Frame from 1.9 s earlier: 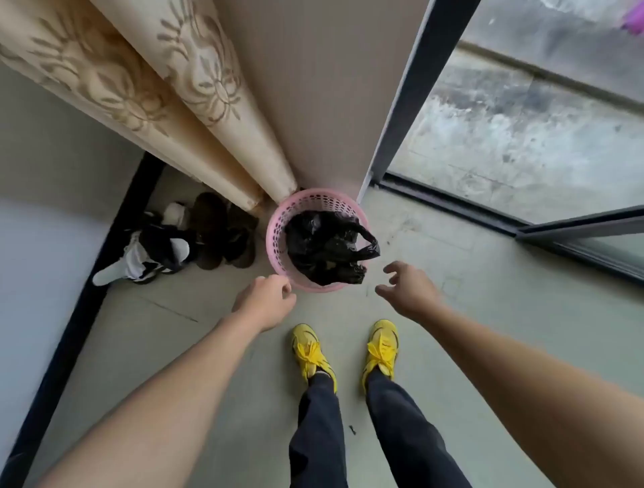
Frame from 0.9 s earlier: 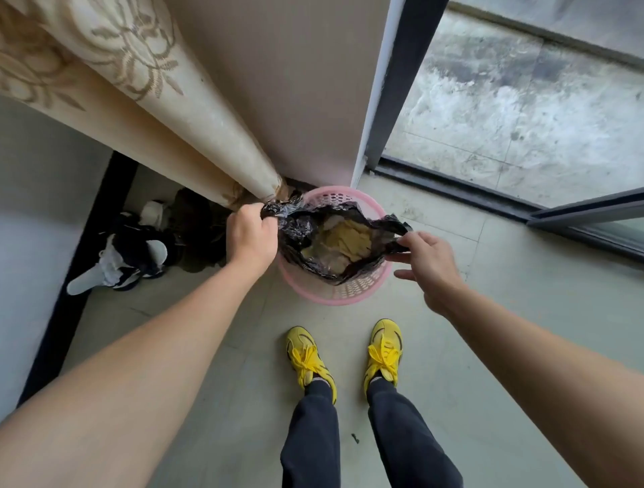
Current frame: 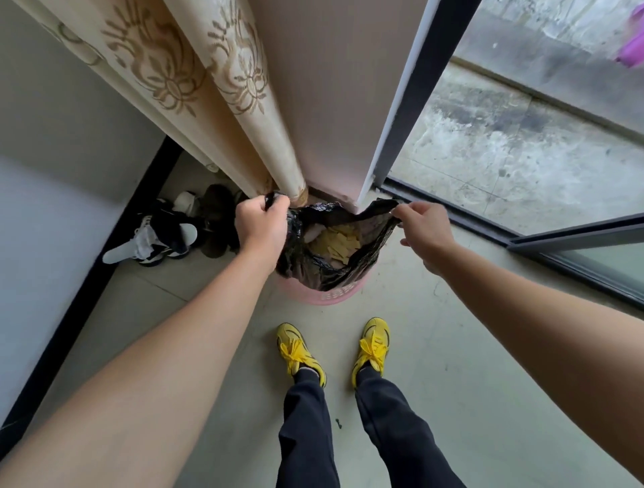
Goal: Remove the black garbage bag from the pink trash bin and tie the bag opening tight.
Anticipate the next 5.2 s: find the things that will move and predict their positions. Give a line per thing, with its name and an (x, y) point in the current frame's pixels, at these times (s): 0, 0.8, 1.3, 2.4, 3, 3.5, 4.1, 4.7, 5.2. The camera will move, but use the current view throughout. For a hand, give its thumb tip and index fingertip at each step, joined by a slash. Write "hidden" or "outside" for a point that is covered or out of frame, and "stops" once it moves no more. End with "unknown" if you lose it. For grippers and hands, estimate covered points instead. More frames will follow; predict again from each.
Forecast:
black garbage bag: (332, 244) (123, 360) (195, 352) (245, 322) (248, 312) (240, 310) (238, 323) (243, 320) (241, 326)
left hand: (281, 201)/(270, 219) (41, 312)/(30, 340) (165, 333)/(146, 350) (226, 304)/(225, 297) (220, 278)/(232, 275) (221, 286)/(224, 287) (221, 295)/(220, 305) (227, 293)/(224, 287) (221, 301)/(225, 298)
right hand: (395, 208)/(396, 225) (262, 290)/(255, 304) (263, 332)/(260, 342) (278, 304)/(274, 309) (269, 285)/(265, 281) (260, 279)/(255, 273) (267, 279)/(259, 283) (230, 284)/(237, 286) (235, 294)/(241, 298)

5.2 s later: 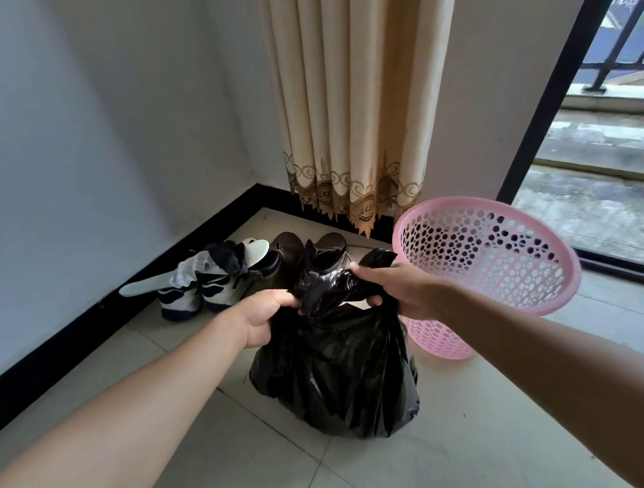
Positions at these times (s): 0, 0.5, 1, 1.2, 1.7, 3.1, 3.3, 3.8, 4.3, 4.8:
black garbage bag: (339, 367) (334, 376) (334, 378) (334, 375) (332, 384) (323, 395) (315, 407) (306, 407) (312, 404) (326, 463)
left hand: (305, 311)/(312, 308) (303, 312)/(293, 314) (308, 310)/(328, 324) (314, 306)/(330, 321) (314, 306)/(332, 292) (266, 323)/(234, 347) (273, 334)/(235, 342) (267, 349)/(263, 358) (268, 349)/(269, 359) (294, 295)/(300, 296)
right hand: (347, 271)/(353, 287) (336, 315)/(345, 314) (370, 284)/(368, 274) (375, 284)/(373, 285) (346, 298)/(355, 297) (438, 336)/(453, 356) (393, 324)/(391, 345) (367, 341)/(365, 361) (349, 309)/(339, 323) (295, 393)/(318, 393)

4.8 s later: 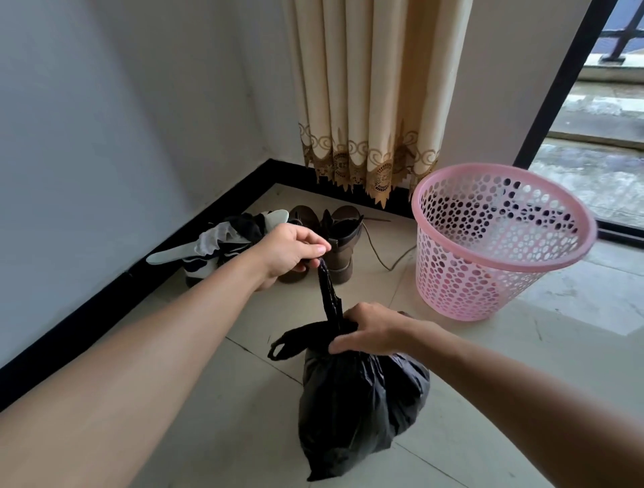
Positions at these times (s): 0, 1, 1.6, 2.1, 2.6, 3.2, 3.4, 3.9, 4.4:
black garbage bag: (357, 397) (344, 363) (337, 358) (347, 365) (353, 374) (367, 378) (368, 382) (372, 390) (366, 384)
left hand: (323, 252)/(329, 251) (341, 328)/(341, 323) (340, 316)/(342, 318) (325, 346)/(331, 346) (387, 319)/(392, 299) (375, 313)/(363, 309) (370, 326)/(364, 321) (388, 327)/(394, 315) (361, 315)/(361, 312)
right hand: (326, 340)/(345, 342) (364, 285)/(359, 298) (379, 300)/(383, 292) (375, 303)/(379, 303) (421, 292)/(419, 300) (427, 284)/(428, 295) (428, 282)/(429, 295) (442, 284)/(443, 296) (426, 282)/(427, 295)

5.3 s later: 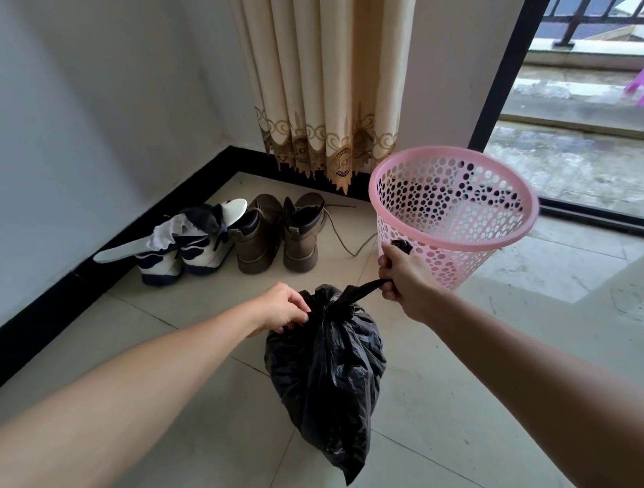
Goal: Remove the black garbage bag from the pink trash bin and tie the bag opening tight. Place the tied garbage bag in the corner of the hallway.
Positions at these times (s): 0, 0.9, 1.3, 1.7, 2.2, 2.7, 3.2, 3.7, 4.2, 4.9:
black garbage bag: (327, 372) (412, 160) hidden hidden hidden hidden hidden hidden hidden hidden
left hand: (305, 319)/(309, 318) (211, 247)/(228, 242) unknown
right hand: (382, 247)/(382, 265) (430, 117)/(445, 127) unknown

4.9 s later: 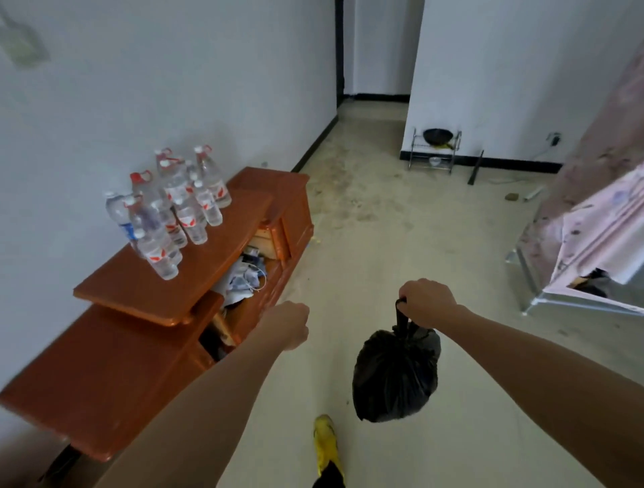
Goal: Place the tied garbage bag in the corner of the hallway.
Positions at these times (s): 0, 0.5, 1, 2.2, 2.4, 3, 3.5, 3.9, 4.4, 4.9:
black garbage bag: (395, 372) (381, 189) (385, 132) (378, 72) (376, 69) (368, 59) (364, 55) (355, 60) (347, 77) (343, 97)
left hand: (300, 324)/(301, 322) (332, 180)/(331, 182) (346, 130)/(345, 133) (355, 73)/(353, 76) (352, 72)/(350, 75) (350, 61)/(349, 63) (350, 61)/(350, 63) (346, 68)/(345, 71) (344, 81)/(344, 83) (345, 99)/(344, 101)
right hand: (405, 301)/(412, 310) (396, 167)/(399, 174) (384, 120)/(387, 125) (378, 68)/(379, 71) (376, 65)/(377, 69) (371, 56)/(372, 60) (364, 57)/(367, 57) (358, 63)/(360, 60) (349, 80)/(351, 80) (344, 98)/(345, 99)

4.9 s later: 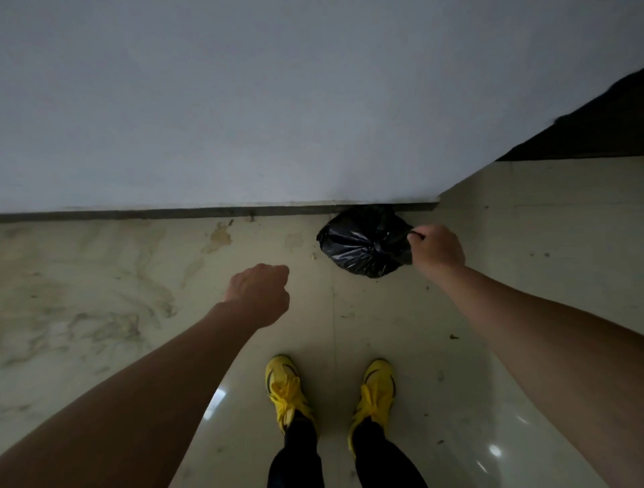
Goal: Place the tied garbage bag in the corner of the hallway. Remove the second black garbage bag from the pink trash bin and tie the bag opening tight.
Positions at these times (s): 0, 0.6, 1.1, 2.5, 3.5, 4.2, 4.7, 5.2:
black garbage bag: (366, 241) (352, 292) (352, 292) hidden hidden hidden hidden hidden
left hand: (284, 281)/(282, 278) (218, 319)/(222, 311) outside unknown
right hand: (414, 232)/(409, 244) (377, 274)/(376, 264) (26, 409)/(96, 364) unknown

